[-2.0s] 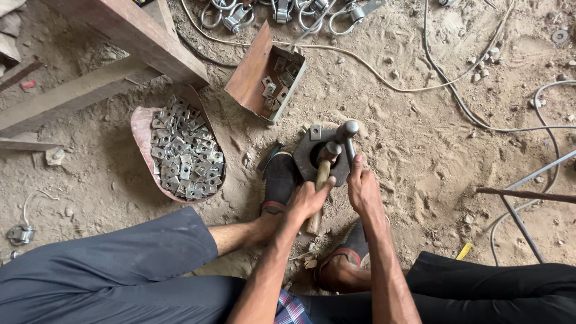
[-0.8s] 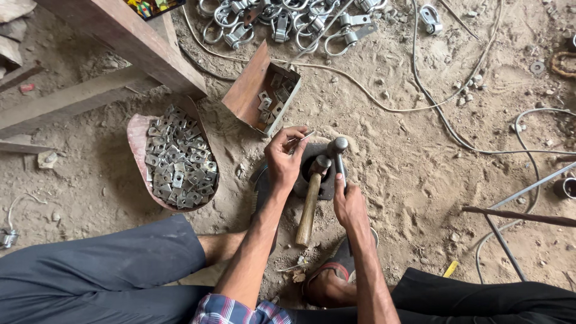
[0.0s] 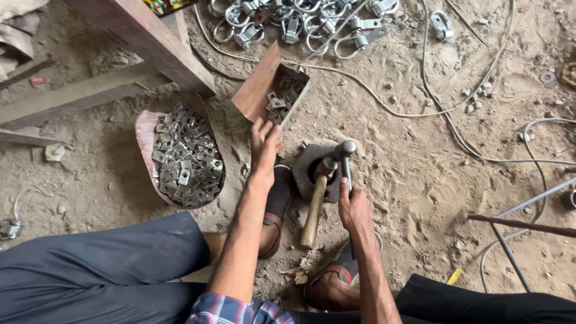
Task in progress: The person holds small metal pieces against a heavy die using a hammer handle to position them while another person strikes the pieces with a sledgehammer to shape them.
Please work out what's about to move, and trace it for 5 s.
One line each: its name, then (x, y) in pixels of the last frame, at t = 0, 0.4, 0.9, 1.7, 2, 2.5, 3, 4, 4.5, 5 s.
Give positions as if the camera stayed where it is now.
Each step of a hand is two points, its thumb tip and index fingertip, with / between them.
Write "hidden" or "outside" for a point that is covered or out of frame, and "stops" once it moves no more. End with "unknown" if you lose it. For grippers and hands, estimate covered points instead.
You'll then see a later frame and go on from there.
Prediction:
small square metal plate with a hole: hidden hidden hidden (277, 87) (297, 92) (307, 101) (295, 143) (307, 154) stops
left hand: (274, 127)/(262, 118) (277, 123)/(276, 112) (263, 101)/(265, 91) (274, 86)/(271, 84) (291, 94)/(292, 81) (309, 107)/(311, 89) (302, 142)/(303, 135) (312, 156)/(307, 147) (314, 154)/(306, 138) (311, 163)/(304, 141)

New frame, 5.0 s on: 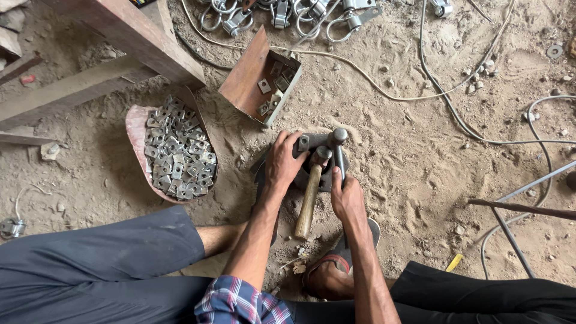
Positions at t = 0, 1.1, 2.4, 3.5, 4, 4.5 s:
wooden-handled hammer: (313, 181) (310, 178) (282, 161) (283, 162) (287, 160) (289, 161)
left hand: (306, 154)/(298, 132) (324, 194)/(317, 196) (296, 168)/(278, 175) (283, 163)/(288, 185) stops

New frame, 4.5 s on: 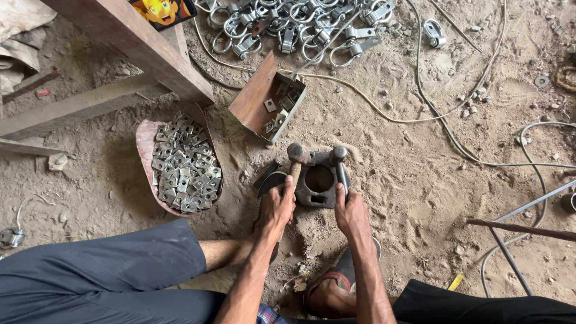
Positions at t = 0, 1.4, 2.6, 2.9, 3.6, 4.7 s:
steel-handled hammer: (342, 178) (342, 178) (376, 187) (341, 173) (349, 180) (346, 179)
left hand: (287, 177)/(293, 201) (300, 177)/(298, 187) (302, 178)/(299, 193) stops
right hand: (341, 186)/(343, 201) (341, 187)/(342, 204) (350, 197)/(341, 195) (343, 186)/(340, 201) stops

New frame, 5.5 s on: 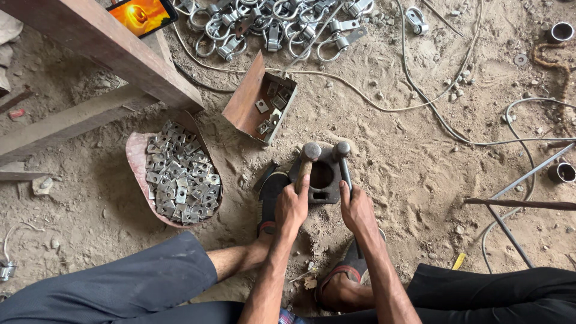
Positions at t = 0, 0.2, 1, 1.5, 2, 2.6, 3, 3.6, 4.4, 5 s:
wooden-handled hammer: (304, 176) (304, 176) (303, 175) (289, 170) (298, 173) stops
steel-handled hammer: (346, 175) (345, 175) (344, 174) (345, 175) (344, 173) (344, 176) (343, 172) (332, 168) (342, 177) (342, 176)
left hand: (306, 176)/(302, 192) (305, 176)/(303, 192) (305, 178)/(303, 193) (285, 172)/(293, 195) (296, 174)/(300, 195) (301, 175)/(300, 188) stops

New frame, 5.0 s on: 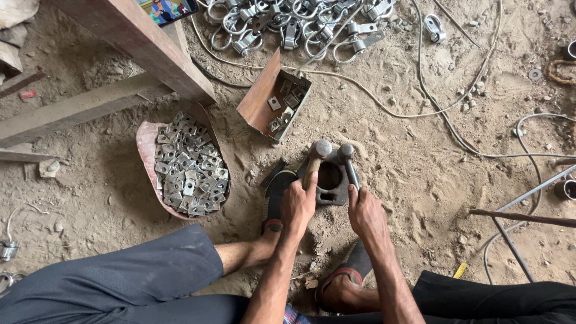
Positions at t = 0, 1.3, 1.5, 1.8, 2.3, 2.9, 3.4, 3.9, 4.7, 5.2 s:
wooden-handled hammer: (312, 172) (312, 173) (312, 173) (305, 172) (299, 170) (313, 175) stops
left hand: (314, 173)/(309, 187) (315, 173)/(310, 188) (314, 174)/(310, 189) (303, 172)/(306, 196) (297, 171)/(304, 193) (313, 176)/(312, 193) (313, 176)/(313, 190) (314, 175)/(313, 187) (312, 176)/(313, 193) (310, 176)/(312, 200)

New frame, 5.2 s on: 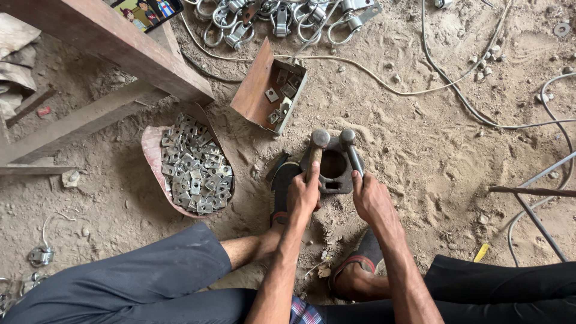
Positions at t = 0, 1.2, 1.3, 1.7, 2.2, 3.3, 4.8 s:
right hand: (356, 176)/(359, 190) (363, 169)/(360, 186) (365, 169)/(364, 189) (368, 173)/(368, 188) (358, 175)/(359, 188) stops

